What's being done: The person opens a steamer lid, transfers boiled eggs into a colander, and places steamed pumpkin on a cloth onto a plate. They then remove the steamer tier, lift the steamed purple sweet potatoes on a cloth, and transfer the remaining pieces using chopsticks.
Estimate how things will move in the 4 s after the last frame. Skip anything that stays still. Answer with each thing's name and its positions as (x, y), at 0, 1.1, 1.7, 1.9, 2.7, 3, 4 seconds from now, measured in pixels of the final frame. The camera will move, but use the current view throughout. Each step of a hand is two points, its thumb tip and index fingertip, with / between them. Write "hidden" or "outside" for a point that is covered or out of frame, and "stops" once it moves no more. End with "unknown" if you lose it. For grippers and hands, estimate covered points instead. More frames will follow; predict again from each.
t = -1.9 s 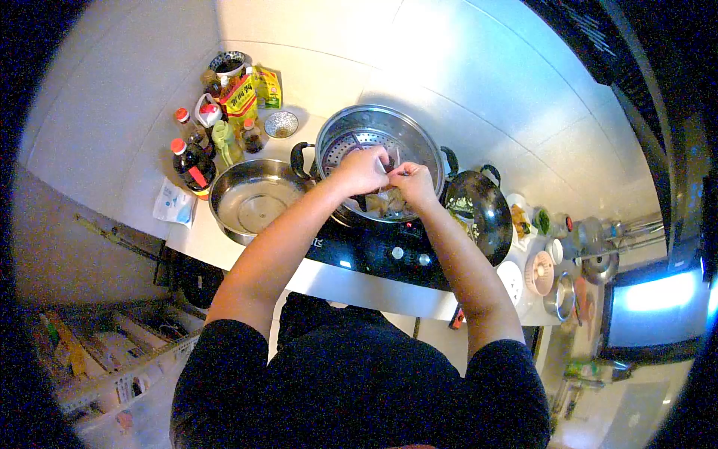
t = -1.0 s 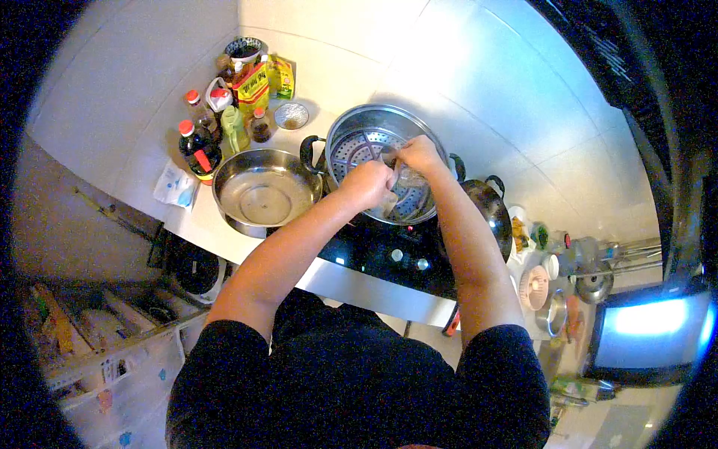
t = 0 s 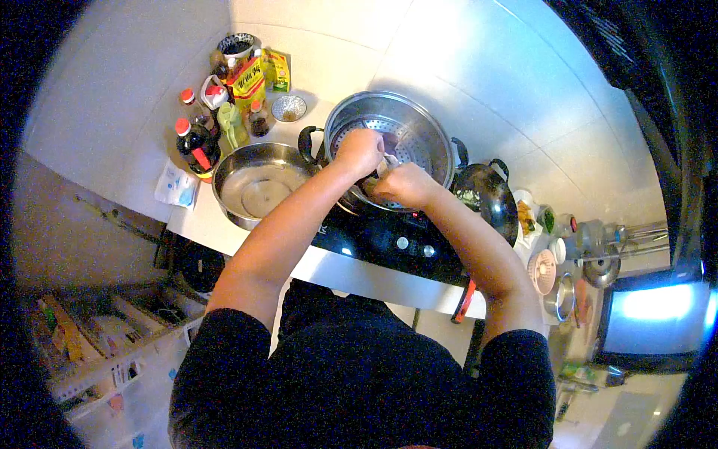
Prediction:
white steamer cloth with purple sweet potato slices: (379, 180) (505, 250) (491, 280) (509, 284) stops
small gray rag: (517, 284) (517, 284) (517, 284) (517, 284) (490, 241) (451, 219) (340, 282)
left hand: (379, 155)/(378, 152) (548, 252)/(545, 248) (524, 279)/(522, 278) (551, 285)/(550, 282) (357, 311)/(359, 303) (317, 281)/(321, 267) (370, 274)/(375, 273)
right hand: (384, 196)/(383, 197) (553, 283)/(554, 281) (530, 299)/(532, 295) (545, 301)/(544, 299) (507, 226)/(505, 216) (469, 210)/(467, 190) (486, 287)/(495, 276)

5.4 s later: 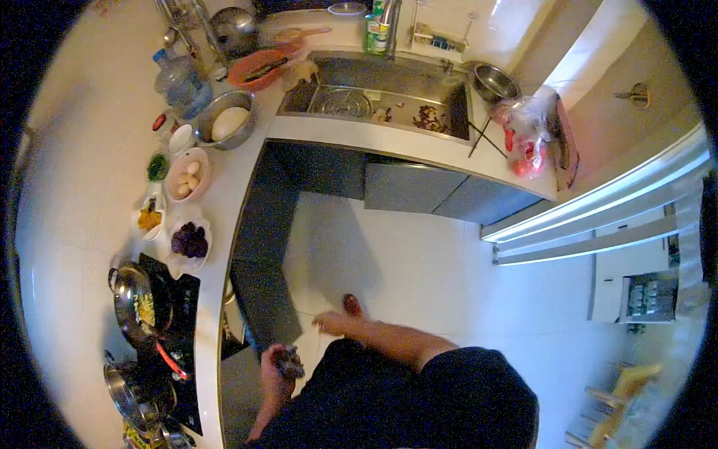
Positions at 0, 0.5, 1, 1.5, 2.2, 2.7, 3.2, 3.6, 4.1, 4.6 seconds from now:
white steamer cloth with purple sweet potato slices: (190, 240) (190, 240) (190, 240) (190, 240) (190, 240) (190, 240) (188, 243) (172, 251) (139, 385) outside
white plate: (190, 251) (190, 251) (190, 251) (190, 251) (190, 251) (190, 251) (184, 240) (172, 259) (132, 390) outside
small gray rag: (289, 364) (327, 249) (393, 182) (356, 207) (205, 331) (180, 246) (209, 266) (193, 273) (171, 397) outside
pair of dark chopsticks: (484, 137) (484, 137) (468, 120) (374, 107) (199, 318) (193, 220) (214, 215) (160, 233) (74, 269) (96, 384)
left hand: (275, 348)/(285, 349) (311, 235)/(325, 237) (374, 169)/(384, 174) (337, 188)/(342, 189) (184, 322)/(192, 318) (169, 241)/(168, 243) (195, 268)/(194, 271) (179, 268)/(176, 269) (156, 402)/(157, 402) outside
right hand: (320, 331)/(314, 323) (494, 139)/(488, 126) (485, 128)/(481, 124) (382, 110)/(372, 111) (199, 252)/(197, 260) (198, 225)/(203, 224) (209, 219)/(209, 220) (188, 214)/(193, 215) (72, 270)/(79, 276) (91, 383)/(91, 379)

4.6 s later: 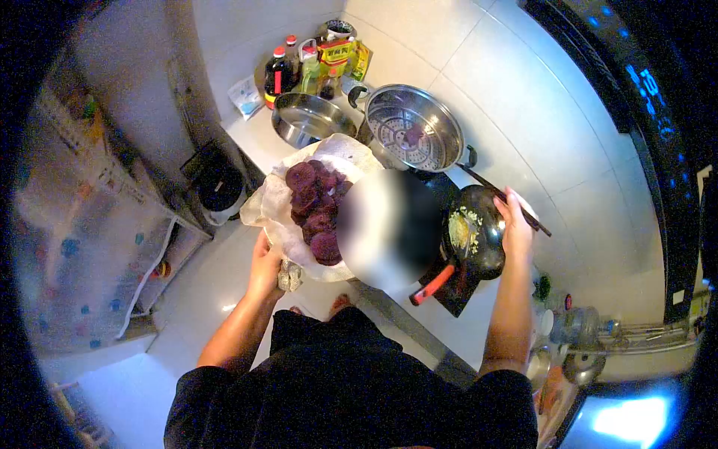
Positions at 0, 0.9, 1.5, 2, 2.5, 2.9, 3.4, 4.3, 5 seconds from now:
white steamer cloth with purple sweet potato slices: (316, 209) (298, 135) (301, 130) (299, 129) (298, 130) (298, 128) (302, 127) stops
white plate: (321, 224) (302, 156) (306, 151) (304, 150) (304, 150) (306, 149) (312, 148) stops
small gray rag: (289, 276) (253, 181) (256, 174) (255, 174) (255, 177) (259, 173) (260, 168) stops
pair of dark chopsticks: (505, 199) (438, 134) (444, 128) (439, 127) (428, 120) (441, 129) (386, 117) (331, 136) (378, 135)
purple sweet potato piece: (415, 132) (415, 132) (412, 128) (413, 125) (402, 119) (413, 117) (339, 132) (344, 137) (342, 142)
left hand: (285, 240)/(281, 221) (259, 158)/(263, 144) (264, 149)/(267, 139) (262, 152)/(265, 141) (259, 154)/(262, 141) (264, 150)/(266, 138) (268, 144)/(270, 133) (272, 144)/(274, 134) (270, 145)/(273, 140)
right hand: (513, 195)/(509, 189) (445, 129)/(442, 130) (459, 123)/(452, 127) (454, 122)/(450, 125) (437, 113)/(433, 117) (457, 128)/(448, 129) (410, 105)/(402, 112) (335, 137)/(333, 138) (390, 129)/(387, 131)

